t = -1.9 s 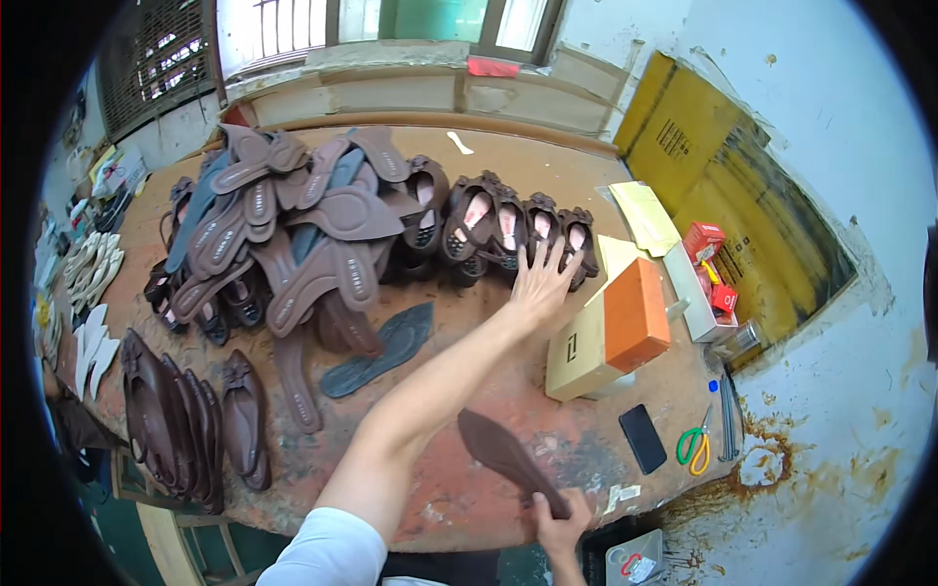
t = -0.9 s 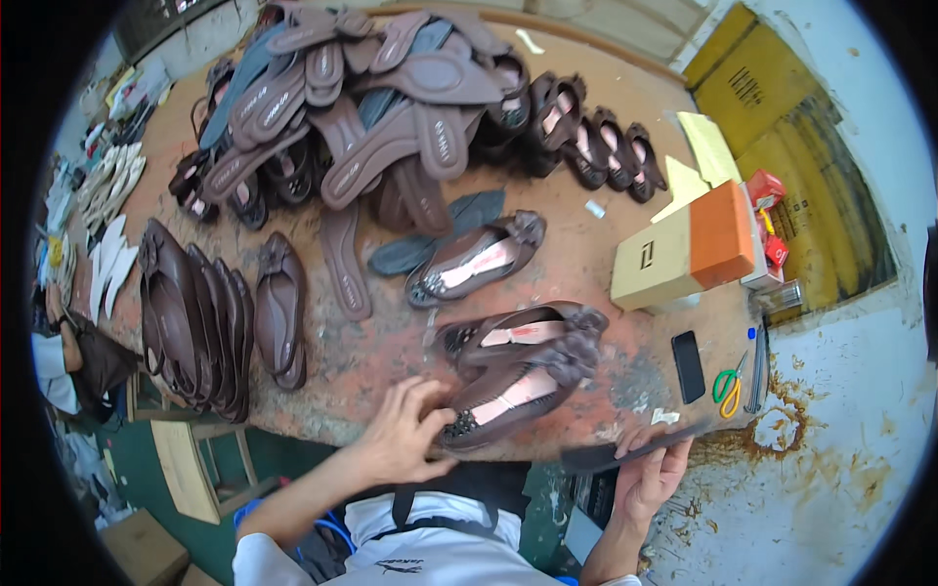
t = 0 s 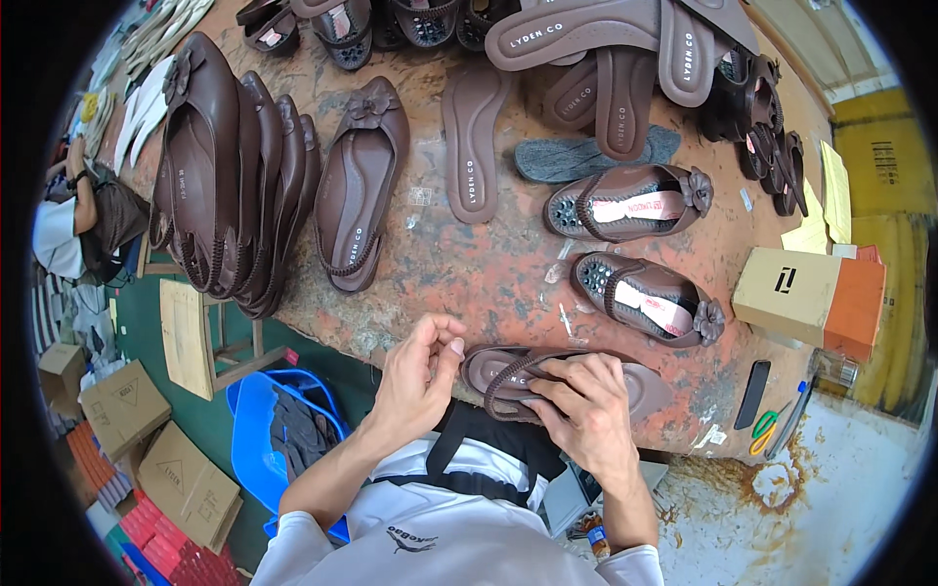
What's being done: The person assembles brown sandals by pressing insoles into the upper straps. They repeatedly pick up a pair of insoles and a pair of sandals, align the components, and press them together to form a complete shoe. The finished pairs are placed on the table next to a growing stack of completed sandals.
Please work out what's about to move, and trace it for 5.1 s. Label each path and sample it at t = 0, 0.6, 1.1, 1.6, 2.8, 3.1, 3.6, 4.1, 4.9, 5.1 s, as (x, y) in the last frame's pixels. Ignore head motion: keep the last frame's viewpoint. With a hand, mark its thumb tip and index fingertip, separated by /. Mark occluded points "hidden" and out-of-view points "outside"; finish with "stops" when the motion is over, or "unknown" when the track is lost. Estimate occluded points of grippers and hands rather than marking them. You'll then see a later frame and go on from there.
brown slingback sandal with flower: (539, 384) (541, 385) (558, 386) (591, 390) (645, 357) (631, 360) (391, 99) (340, 197) stops
brown slingback sandal with flower: (648, 297) (648, 297) (648, 297) (648, 297) (648, 297) (648, 297) (648, 297) (648, 297) (664, 271) (649, 287)
brown insole: (564, 384) (563, 385) (558, 389) (580, 395) hidden hidden (373, 119) (334, 210) stops
brown insole: outside outside outside outside outside outside outside outside (739, 440) (707, 388)
left hand: (456, 343)/(457, 330) (465, 353)/(464, 329) (483, 365)/(475, 329) (517, 436)/(527, 422) (575, 447)/(570, 431) (581, 453)/(577, 437) (391, 291)/(303, 246) (383, 311)/(307, 251) (584, 298)/(605, 231) (572, 330)/(594, 263)
right hand: (534, 406)/(536, 386) (528, 402)/(530, 381) (577, 400)/(627, 370) (594, 371)/(622, 352) (588, 361)/(641, 350) (582, 371)/(614, 350) (443, 119)/(491, 74) outside (733, 435)/(767, 427) (687, 415)/(721, 403)

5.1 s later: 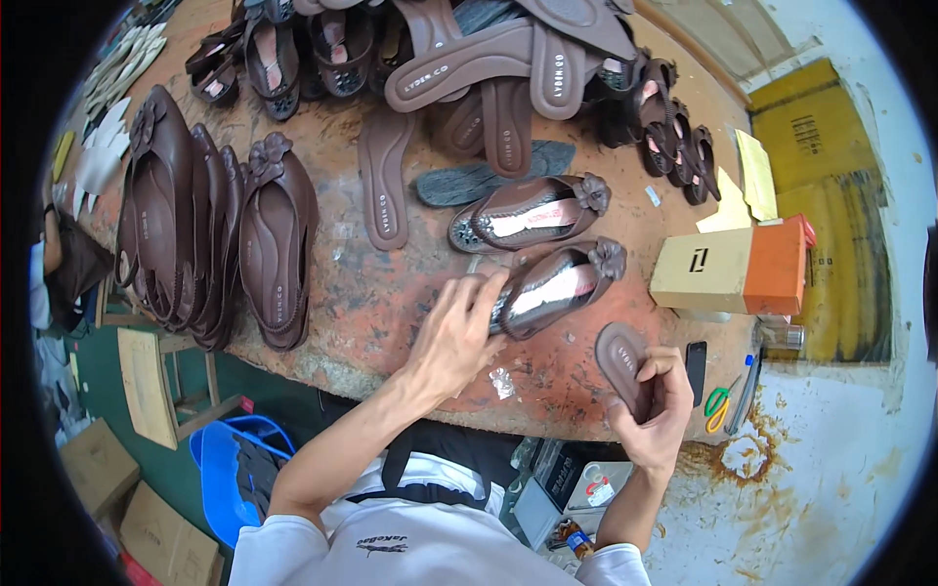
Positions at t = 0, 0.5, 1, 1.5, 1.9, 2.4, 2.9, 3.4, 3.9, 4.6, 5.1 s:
brown slingback sandal with flower: (554, 287) (442, 363) (439, 363) (451, 360) (463, 366) (534, 323) (533, 315) (498, 318) (260, 189) (254, 218) (254, 218)
brown insole: (627, 369) (480, 373) (471, 371) (454, 373) (462, 375) (528, 340) (459, 308) (363, 261) (256, 204) (250, 234) (250, 234)
brown insole with grey underside: outside outside outside outside outside outside outside outside outside hidden (675, 388)
left hand: (493, 339)/(500, 273) (372, 346)/(370, 325) (378, 331)/(380, 312) (407, 354)/(394, 311) (400, 354)/(398, 321) (496, 432)/(492, 418) (507, 429)/(499, 406) (500, 417)/(492, 389) (293, 313)/(254, 288) (357, 131)/(322, 53) (479, 261)/(483, 248)
right hand: (614, 397)/(645, 380) (472, 399)/(470, 379) (448, 394)/(445, 373) (464, 394)/(488, 360) (484, 387)/(526, 366) (452, 400)/(517, 344) (461, 348)/(525, 304) (466, 372)/(499, 312) (305, 207)/(317, 143) unknown

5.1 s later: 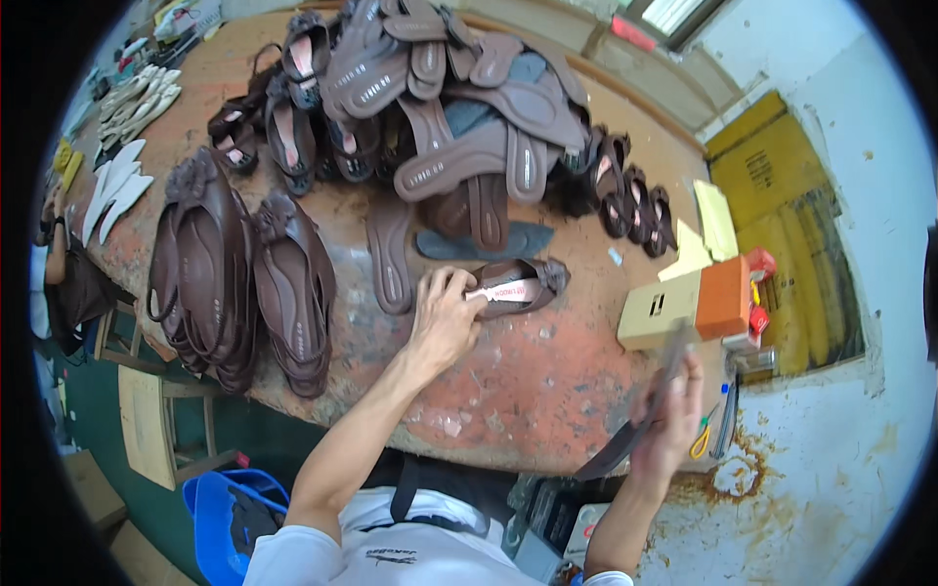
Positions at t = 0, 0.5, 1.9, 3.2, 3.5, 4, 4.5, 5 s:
brown slingback sandal with flower: (506, 289) (477, 414) (521, 373) (485, 347) (317, 204) (332, 270) (224, 241) (203, 239)
brown insole with grey underside: (642, 410) (509, 414) (517, 403) (484, 356) (312, 219) (334, 283) (219, 254) (192, 243)
stack of brown sandals: (205, 271) (205, 271) (205, 271) (205, 271) (205, 271) (244, 262) (182, 235) (169, 236)
left hand: (472, 324)/(474, 312) (405, 414)/(389, 392) (495, 480)/(496, 456) (487, 441)/(471, 416) (220, 350)/(187, 320) (214, 328)/(180, 293) (154, 280)/(142, 253) (264, 186)/(258, 145)
right hand: (672, 383)/(681, 366) (503, 437)/(504, 419) (487, 454)/(500, 414) (497, 368)/(524, 322) (345, 197)/(369, 148) (345, 312)/(357, 293) (227, 307)/(252, 267) outside

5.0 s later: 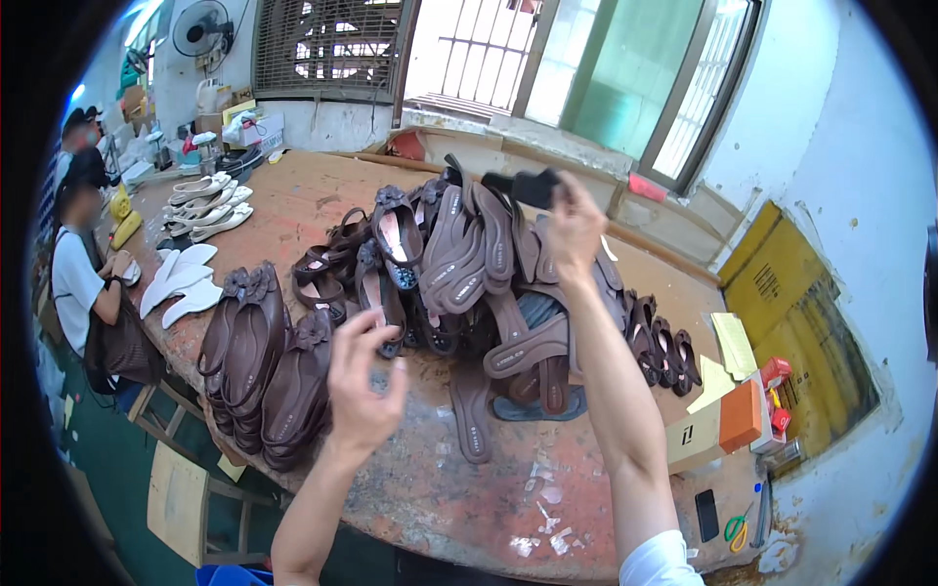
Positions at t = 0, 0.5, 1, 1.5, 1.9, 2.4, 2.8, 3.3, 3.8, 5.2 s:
brown slingback sandal with flower: (684, 360) (684, 360) (680, 354) (681, 369) (566, 513) (540, 535) (529, 542) (527, 545) (538, 546) (582, 517)
brown slingback sandal with flower: (663, 352) (663, 352) (656, 345) (655, 369) (579, 458) stops
brown slingback sandal with flower: (645, 356) (645, 356) (645, 356) (636, 371) (557, 429) stops
brown insole with grey underside: (525, 188) (669, 499) (589, 568) (600, 559) (614, 568) (602, 557) (553, 545) (547, 549) (537, 554) hidden
left hand: (390, 360)/(390, 329) (595, 417)/(605, 402) (668, 397)/(685, 370) (673, 414)/(664, 386) (518, 549)/(515, 531) (489, 564)/(502, 537) (465, 536)/(459, 524) (485, 543)/(471, 521) (484, 546)/(475, 525) outside/(549, 574)
right hand: (560, 188)/(560, 173) (709, 514)/(711, 503) (635, 540)/(629, 548) (642, 535)/(636, 536) (647, 537)/(642, 529) (603, 570)/(616, 547) (535, 559)/(532, 544) (520, 556)/(517, 544) (551, 544)/(582, 514) (549, 506)/(579, 510)

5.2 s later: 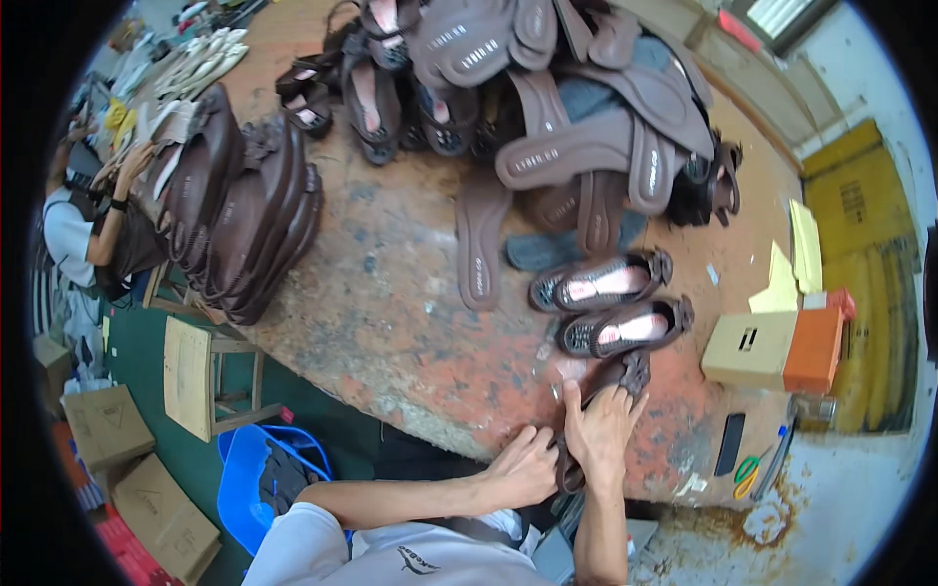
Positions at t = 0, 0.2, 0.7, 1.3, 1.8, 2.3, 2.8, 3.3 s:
brown slingback sandal with flower: (604, 403) (536, 431) (330, 270) stops
brown slingback sandal with flower: (626, 327) (626, 327) (626, 327) (638, 333) (564, 400) (520, 438) (517, 436) (528, 437)
brown insole with grey underside: hidden (530, 442) (325, 283) stops
brown insole with grey underside: hidden hidden (548, 3) (767, 443) (640, 465) (563, 438) (542, 436) (530, 441)
left hand: (548, 486)/(548, 468) (497, 504)/(513, 479) (371, 394)/(328, 348) (576, 370)/(597, 294) (487, 440)/(489, 427) (443, 418)/(439, 405) (460, 429)/(449, 398) (468, 436)/(454, 396)
right hand: (567, 386)/(601, 396) (533, 485)/(536, 437) (517, 21)/(548, 25) (837, 425)/(827, 412) (627, 489)/(652, 469) (542, 461)/(543, 448) (508, 456)/(508, 443) (555, 446)/(595, 413)

